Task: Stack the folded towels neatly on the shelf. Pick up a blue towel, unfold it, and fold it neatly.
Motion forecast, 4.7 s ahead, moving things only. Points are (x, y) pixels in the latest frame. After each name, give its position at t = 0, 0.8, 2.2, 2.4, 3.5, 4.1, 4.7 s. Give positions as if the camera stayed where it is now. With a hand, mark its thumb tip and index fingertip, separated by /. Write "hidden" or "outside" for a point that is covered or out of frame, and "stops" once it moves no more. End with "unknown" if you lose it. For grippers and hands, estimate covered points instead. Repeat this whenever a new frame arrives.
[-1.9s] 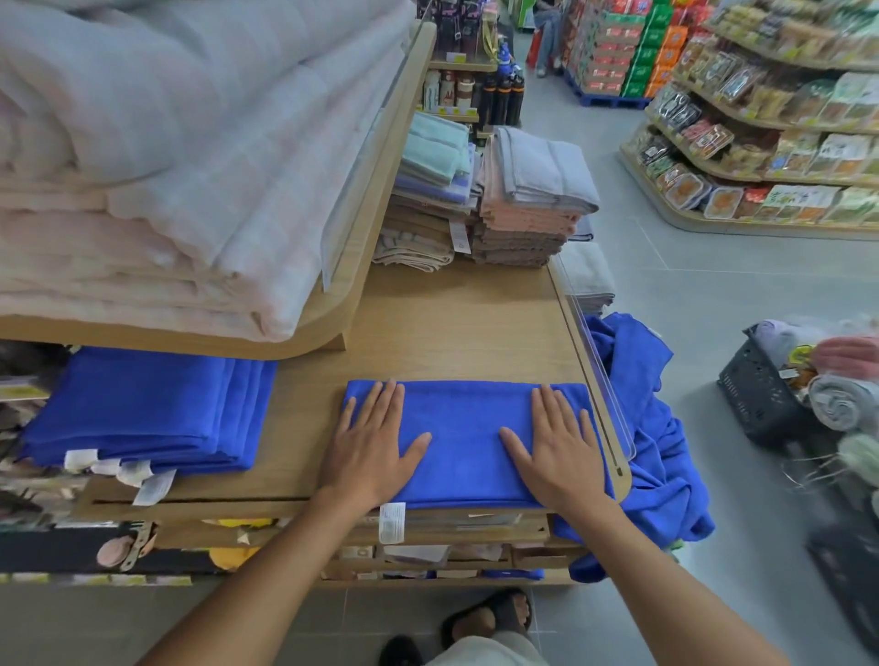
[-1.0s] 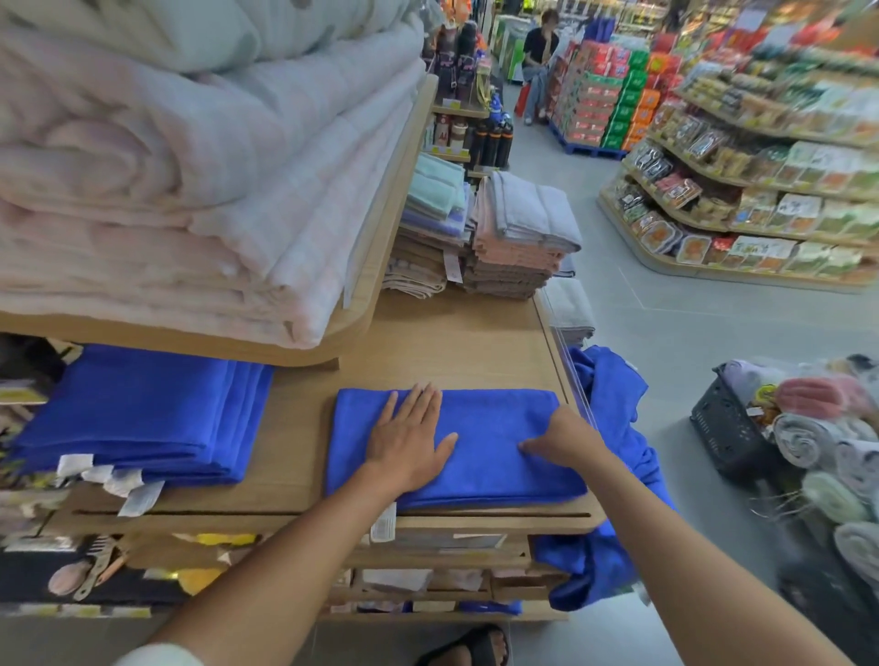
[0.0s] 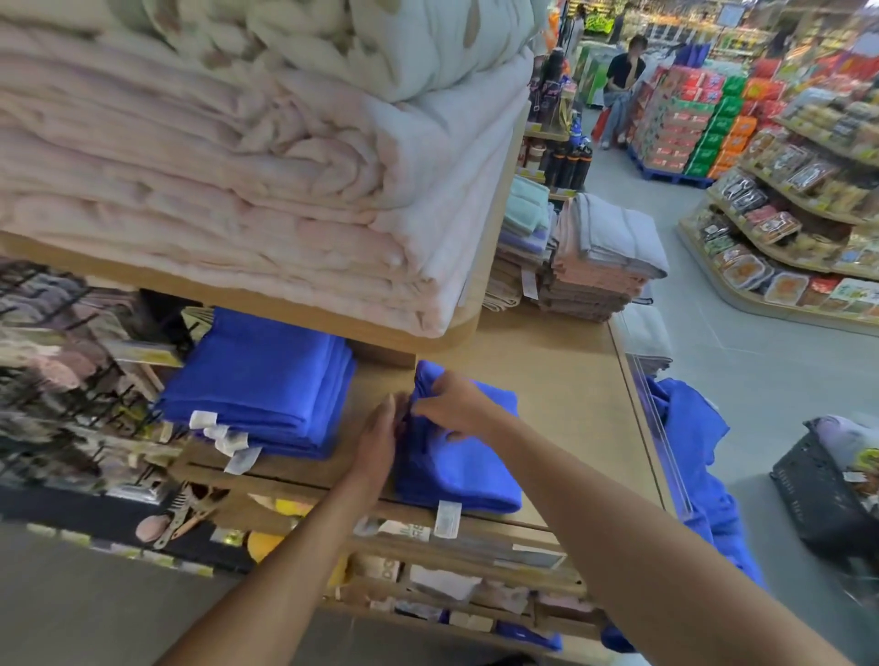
blue towel with white tag: (463, 453) (455, 449) (236, 343) (257, 349) (271, 363) stops
left hand: (394, 401)/(417, 397) (441, 422)/(432, 386) (172, 326)/(174, 321) (199, 360)/(183, 352) (244, 349)/(226, 330) (334, 391)/(343, 370) (613, 452)/(597, 424)
right hand: (413, 407)/(435, 412) (460, 426)/(480, 390) (291, 330)/(288, 322) (297, 350)/(298, 334) (258, 348)/(274, 318) (405, 351)/(408, 367) (724, 454)/(716, 442)

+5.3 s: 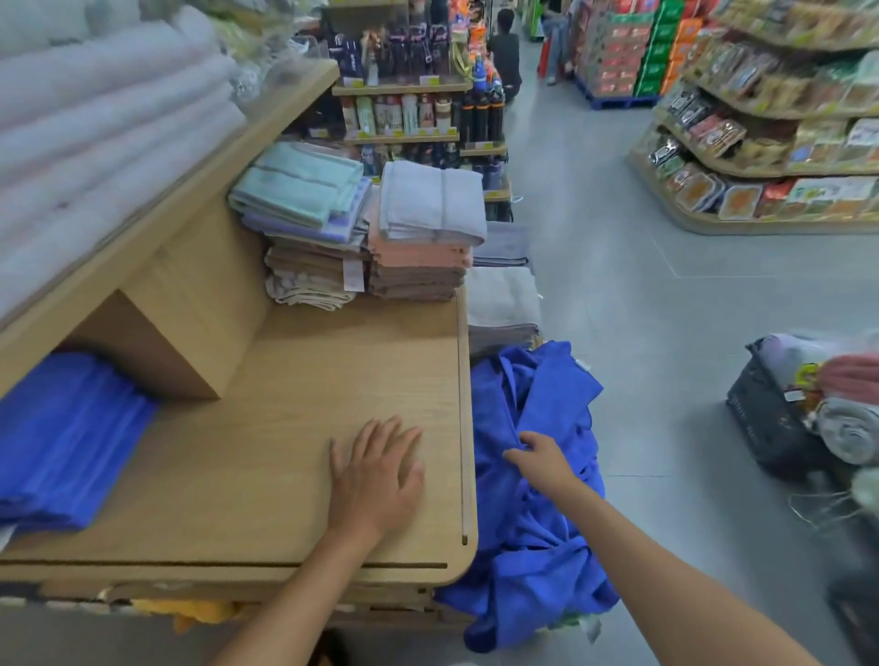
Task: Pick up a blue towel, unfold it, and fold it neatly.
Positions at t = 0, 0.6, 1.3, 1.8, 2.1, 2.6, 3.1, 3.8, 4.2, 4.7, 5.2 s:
blue towel with white tag: (519, 446) (478, 428) (371, 477) (379, 457) (350, 388) (354, 426) (340, 461) (365, 448) (342, 411) (375, 469) (390, 470)
left hand: (420, 459)/(416, 425) (402, 388)/(419, 375) (295, 435)/(302, 387) (417, 376)/(415, 389) (225, 304)/(243, 317) (262, 495)/(316, 474) (339, 531)/(328, 517) (304, 372)/(299, 383) (255, 281)/(274, 255) (365, 433)/(358, 435) (392, 413)/(390, 411)
right hand: (509, 459)/(523, 462) (538, 395)/(532, 390) (474, 403)/(478, 427) (474, 367)/(471, 371) (498, 245)/(489, 257) (323, 502)/(343, 484) (361, 545)/(351, 504) (376, 479)/(405, 512) (399, 506)/(404, 521) (417, 498)/(404, 503) (427, 472)/(431, 489)

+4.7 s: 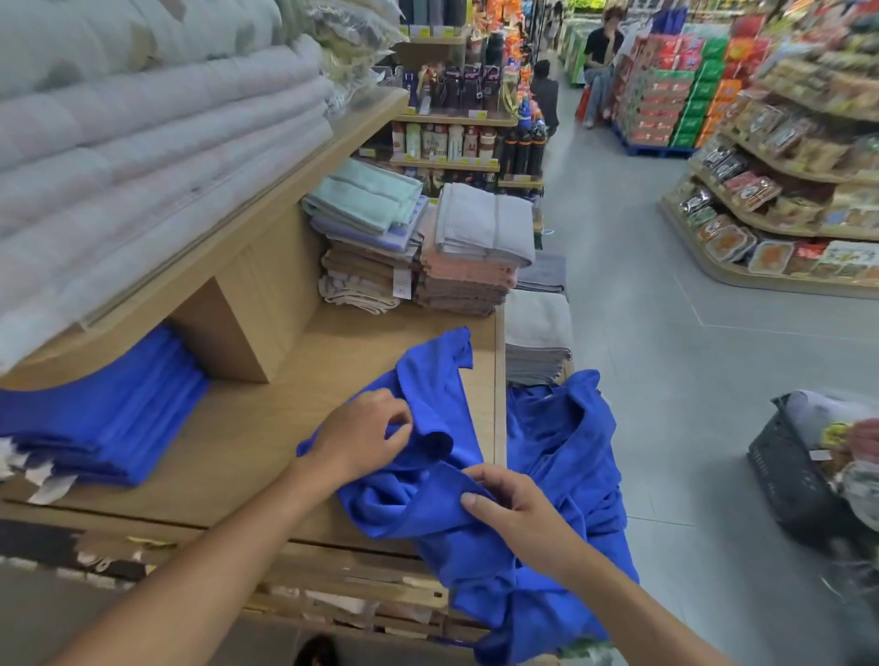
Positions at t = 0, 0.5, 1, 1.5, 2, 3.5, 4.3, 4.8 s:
blue towel with white tag: (423, 460) (435, 462) (446, 453) (453, 445) (442, 347) (421, 271) (277, 470) (315, 515)
left hand: (409, 428)/(401, 430) (434, 414)/(433, 412) (429, 354)/(444, 358) (453, 328)/(462, 323) (437, 103)/(462, 136) outside outside (122, 438)/(138, 431)
right hand: (462, 491)/(449, 494) (476, 467)/(476, 484) (450, 377)/(441, 375) (452, 328)/(474, 340) (456, 189)/(467, 204) (641, 232)/(612, 226) (648, 341)/(587, 275) (472, 442)/(466, 423)

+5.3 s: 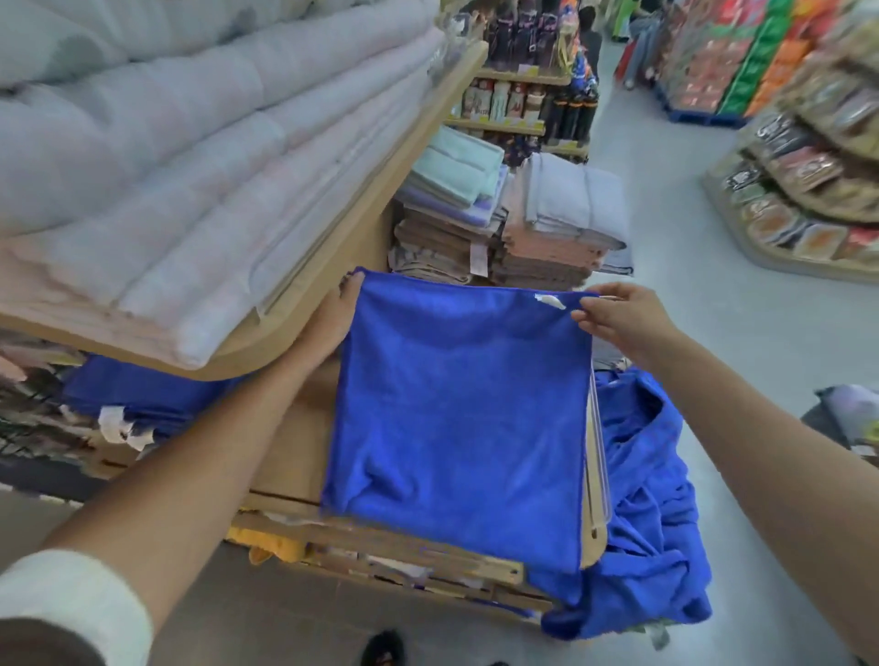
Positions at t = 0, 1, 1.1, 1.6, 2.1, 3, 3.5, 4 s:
blue towel with white tag: (464, 412) (443, 426) (440, 432) (439, 438) (447, 447) (456, 450) (461, 449) (468, 402)
left hand: (355, 279)/(359, 284) (305, 480)/(316, 474) (302, 496)/(308, 496) (309, 500)/(304, 472) (387, 462)/(377, 413) (374, 328)/(382, 328) (377, 341)/(380, 327) (382, 274)/(387, 278)
right hand: (585, 305)/(587, 296) (456, 480)/(474, 437) (454, 486)/(473, 441) (482, 512)/(521, 459) (470, 484)/(507, 438) (545, 361)/(536, 348) (544, 354)/(557, 354) (563, 309)/(567, 309)

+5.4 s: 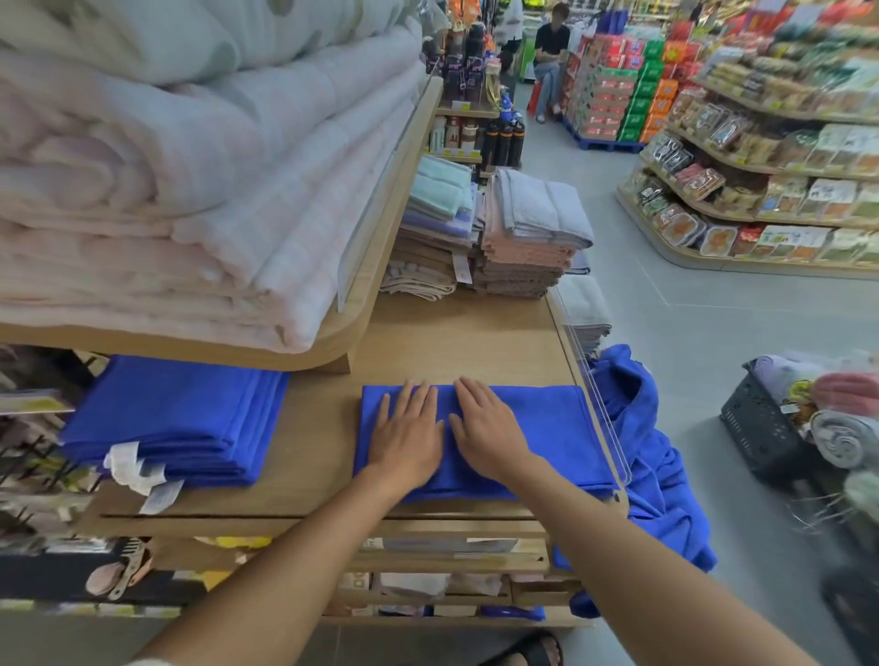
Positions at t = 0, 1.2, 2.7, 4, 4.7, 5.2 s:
blue towel with white tag: (481, 439) (459, 446) (445, 435) (442, 438) (406, 332) (404, 329)
left hand: (440, 419)/(428, 386) (447, 443)/(429, 397) (387, 436)/(388, 414) (466, 426)/(450, 385) (439, 331)/(427, 307) (502, 379)/(508, 357)
right hand: (454, 413)/(462, 380) (548, 438)/(574, 406) (440, 377)/(450, 363) (502, 392)/(514, 371) (501, 402)/(524, 377) (528, 371)/(521, 376)

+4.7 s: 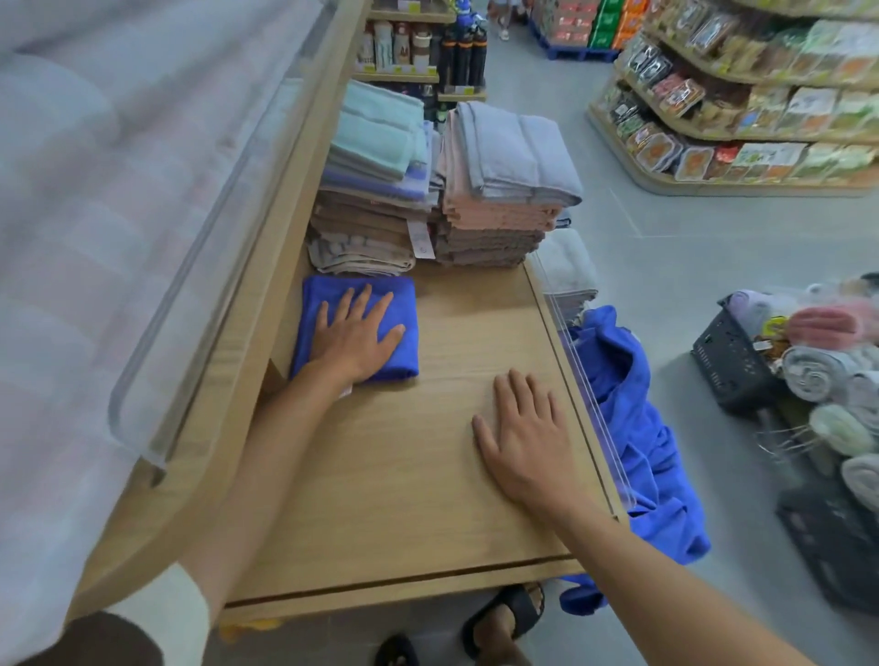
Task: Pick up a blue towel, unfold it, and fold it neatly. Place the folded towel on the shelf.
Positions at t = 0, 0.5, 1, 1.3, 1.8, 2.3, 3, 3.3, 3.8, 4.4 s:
blue towel: (625, 398) (625, 398) (625, 398) (633, 395) (699, 458) (825, 489) (440, 494) (446, 507) (459, 548) (469, 506)
left hand: (398, 325)/(382, 293) (479, 392)/(484, 359) (496, 421)/(494, 381) (499, 419)/(496, 379) (506, 421)/(508, 399) (689, 478)/(659, 490) (409, 540)/(415, 528) (442, 562)/(444, 552) (430, 527)/(478, 516) (311, 475)/(361, 471)
right hand: (480, 415)/(505, 376) (510, 383)/(502, 383) (615, 396)/(625, 402) (611, 399)/(626, 407) (711, 377)/(682, 380) outside (447, 402)/(460, 377) (532, 506)/(538, 518) (448, 554)/(439, 557) (598, 448)/(595, 430)

